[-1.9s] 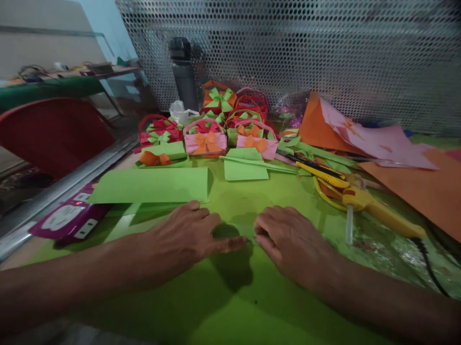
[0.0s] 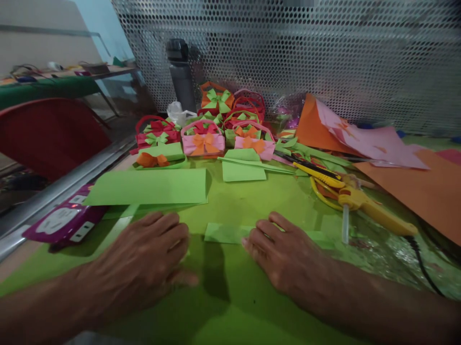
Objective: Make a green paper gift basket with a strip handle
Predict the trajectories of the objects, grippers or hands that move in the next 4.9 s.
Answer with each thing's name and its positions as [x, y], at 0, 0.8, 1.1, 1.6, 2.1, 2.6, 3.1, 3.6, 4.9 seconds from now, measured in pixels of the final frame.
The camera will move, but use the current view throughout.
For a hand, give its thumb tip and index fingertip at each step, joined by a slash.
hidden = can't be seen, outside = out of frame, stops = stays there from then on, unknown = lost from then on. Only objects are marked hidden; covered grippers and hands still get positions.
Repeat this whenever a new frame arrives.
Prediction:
wide green paper strip: [265, 237] [256, 233] [253, 233] [254, 233] [253, 233] [263, 227] [265, 234] [273, 236] [278, 226]
right hand: [259, 256]/[255, 259] [278, 241]/[294, 255] [262, 241]/[285, 247] [263, 243]/[281, 242] [304, 242]/[324, 247] [299, 263]/[276, 245] [286, 250]/[286, 259] [282, 252]/[273, 244] [326, 257]/[310, 258]

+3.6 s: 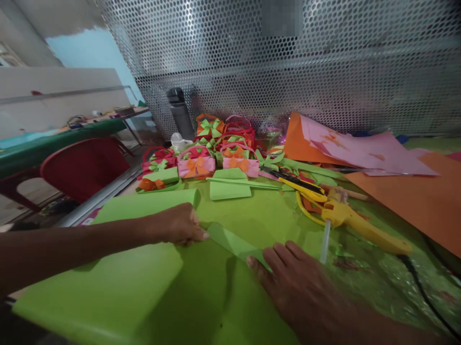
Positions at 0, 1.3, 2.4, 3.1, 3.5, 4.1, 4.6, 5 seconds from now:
wide green paper strip: [251, 255] [256, 245] [250, 251] [245, 260] [236, 261] stops
left hand: [211, 237]/[190, 246] [240, 269]/[233, 259] [237, 251]/[237, 257] [222, 249]/[215, 262] [225, 251]/[215, 268] [219, 249]/[210, 269] [217, 251]/[212, 267] [216, 249]/[212, 266]
right hand: [260, 272]/[251, 264] [298, 279]/[286, 280] [281, 271]/[272, 274] [296, 276]/[288, 286] [278, 258]/[266, 247] [275, 259]/[278, 279] [273, 253]/[277, 278] [273, 254]/[277, 276]

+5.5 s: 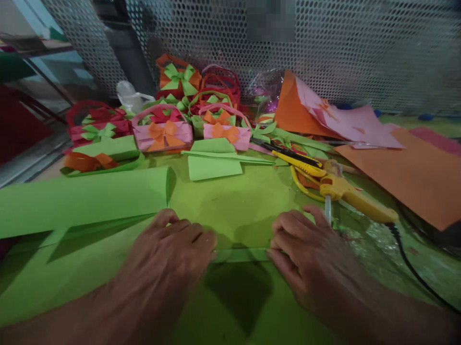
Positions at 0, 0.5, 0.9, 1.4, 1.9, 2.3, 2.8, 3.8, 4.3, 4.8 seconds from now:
wide green paper strip: [238, 255] [246, 254] [247, 254] [234, 255] [238, 257] [240, 251] [227, 254] [235, 252] [258, 251] [229, 255]
left hand: [212, 246]/[206, 260] [222, 254]/[252, 251] [214, 257]/[244, 254] [215, 255]/[213, 262] [207, 256]/[215, 262] [208, 253]/[220, 258] [217, 258]/[210, 263] [218, 252]/[228, 254] [245, 248]/[252, 247] [198, 250]/[195, 263]
right hand: [273, 245]/[279, 264] [276, 245]/[280, 261] [295, 241]/[290, 250] [249, 256]/[268, 270] [257, 261]/[275, 266] [298, 258]/[322, 277] [242, 250]/[262, 264] [291, 234]/[299, 248] [279, 245]/[272, 252] [263, 250]/[265, 257]

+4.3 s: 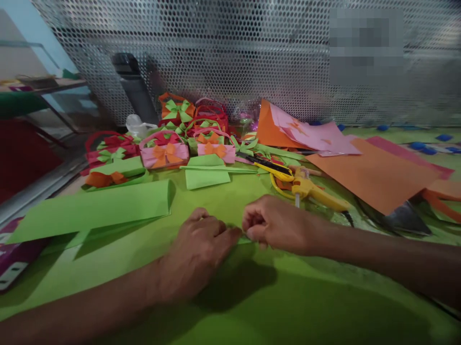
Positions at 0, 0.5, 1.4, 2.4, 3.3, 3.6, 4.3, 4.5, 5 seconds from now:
wide green paper strip: [242, 239] [220, 245] [216, 247] [214, 249] [227, 246] [229, 245] [212, 248] [222, 246] [244, 240]
left hand: [232, 237]/[239, 238] [195, 242]/[193, 253] [189, 243]/[178, 259] [185, 244]/[176, 260] [192, 248]/[231, 243] [199, 256]/[235, 245] [127, 261]/[175, 255] [189, 264]/[211, 246] [245, 331]/[247, 239]
right hand: [257, 232]/[251, 238] [248, 241]/[250, 246] [243, 239]/[242, 246] [245, 238]/[248, 244] [247, 237]/[245, 238] [251, 239]/[245, 237] [251, 236]/[245, 234] [249, 235]/[243, 232] [250, 236]/[251, 239]

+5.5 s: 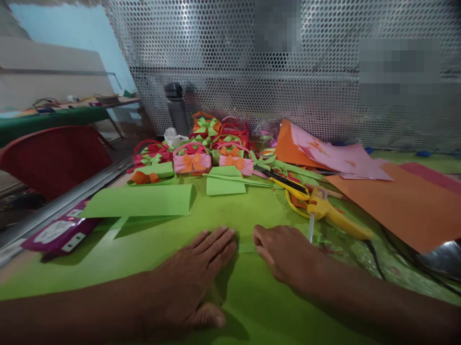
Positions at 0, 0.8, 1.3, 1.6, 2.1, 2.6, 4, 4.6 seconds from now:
wide green paper strip: [246, 248] [235, 242] [241, 243] [241, 243] [242, 244] [243, 244] [248, 247] [235, 231]
left hand: [221, 335]/[238, 247] [193, 316]/[215, 241] unknown
right hand: [263, 248]/[259, 247] [260, 270]/[251, 270] [257, 263]/[250, 264] [253, 268]/[253, 273] [253, 272]/[249, 273] [252, 271]/[249, 272] [253, 272]/[252, 274] [264, 232]/[264, 237]

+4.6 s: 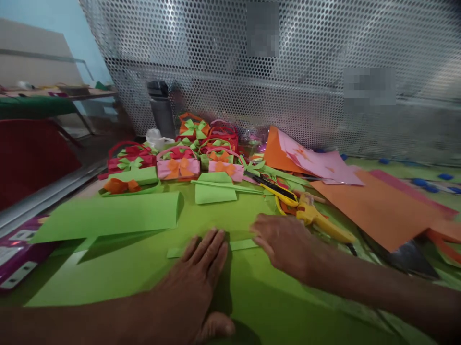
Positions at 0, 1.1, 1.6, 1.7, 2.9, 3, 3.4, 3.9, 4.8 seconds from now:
wide green paper strip: [229, 246] [224, 244] [222, 244] [223, 244] [225, 218] stops
thin green paper strip: [227, 186] [227, 186] [227, 186] [227, 186] [228, 188] [226, 187] [234, 169] [229, 166] [229, 166]
left hand: [227, 339]/[230, 246] [228, 334]/[227, 249] [228, 330]/[226, 249] [225, 328]/[225, 250] [220, 250]/[219, 213] [219, 250]/[219, 215] [215, 256]/[219, 221] [216, 252]/[220, 226] [200, 206]/[208, 196]
right hand: [257, 242]/[256, 247] [243, 240]/[254, 247] [263, 243]/[273, 246] [271, 241]/[281, 242] [236, 200]/[235, 191] [235, 199]/[234, 191] [249, 183]/[246, 183] [246, 188]/[244, 193] [246, 193]/[248, 200]

